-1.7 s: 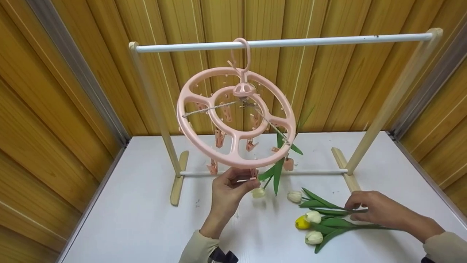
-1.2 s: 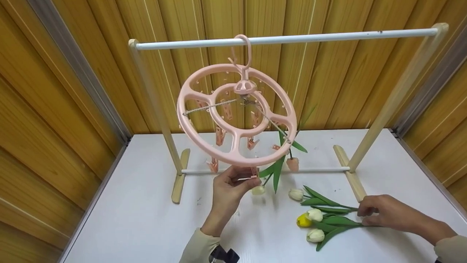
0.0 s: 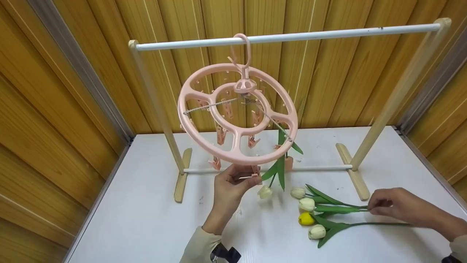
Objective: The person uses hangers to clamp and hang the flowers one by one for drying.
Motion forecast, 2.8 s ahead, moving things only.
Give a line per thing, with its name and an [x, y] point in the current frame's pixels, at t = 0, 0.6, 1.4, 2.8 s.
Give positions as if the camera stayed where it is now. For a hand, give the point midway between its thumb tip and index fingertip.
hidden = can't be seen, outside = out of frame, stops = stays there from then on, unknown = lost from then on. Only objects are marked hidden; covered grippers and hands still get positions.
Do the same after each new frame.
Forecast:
white tulip: [358, 210] [356, 200] [338, 194] [294, 185]
right hand: [374, 215] [370, 204] [350, 199] [303, 189]

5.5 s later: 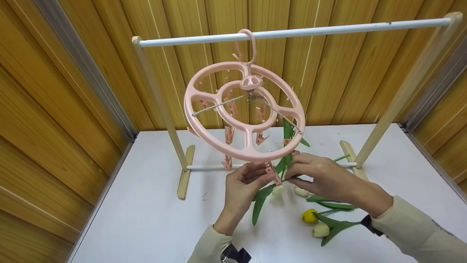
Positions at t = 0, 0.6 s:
left hand: [274, 172] [260, 180]

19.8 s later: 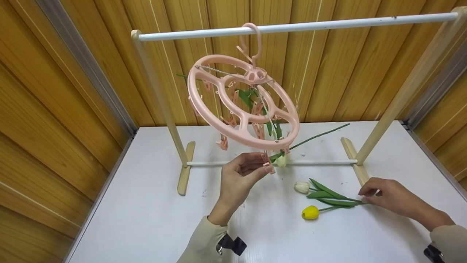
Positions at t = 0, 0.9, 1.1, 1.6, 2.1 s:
yellow tulip: [350, 204] [351, 203] [352, 200] [354, 188] [343, 179]
right hand: [365, 202] [368, 205] [368, 202] [369, 189] [355, 182]

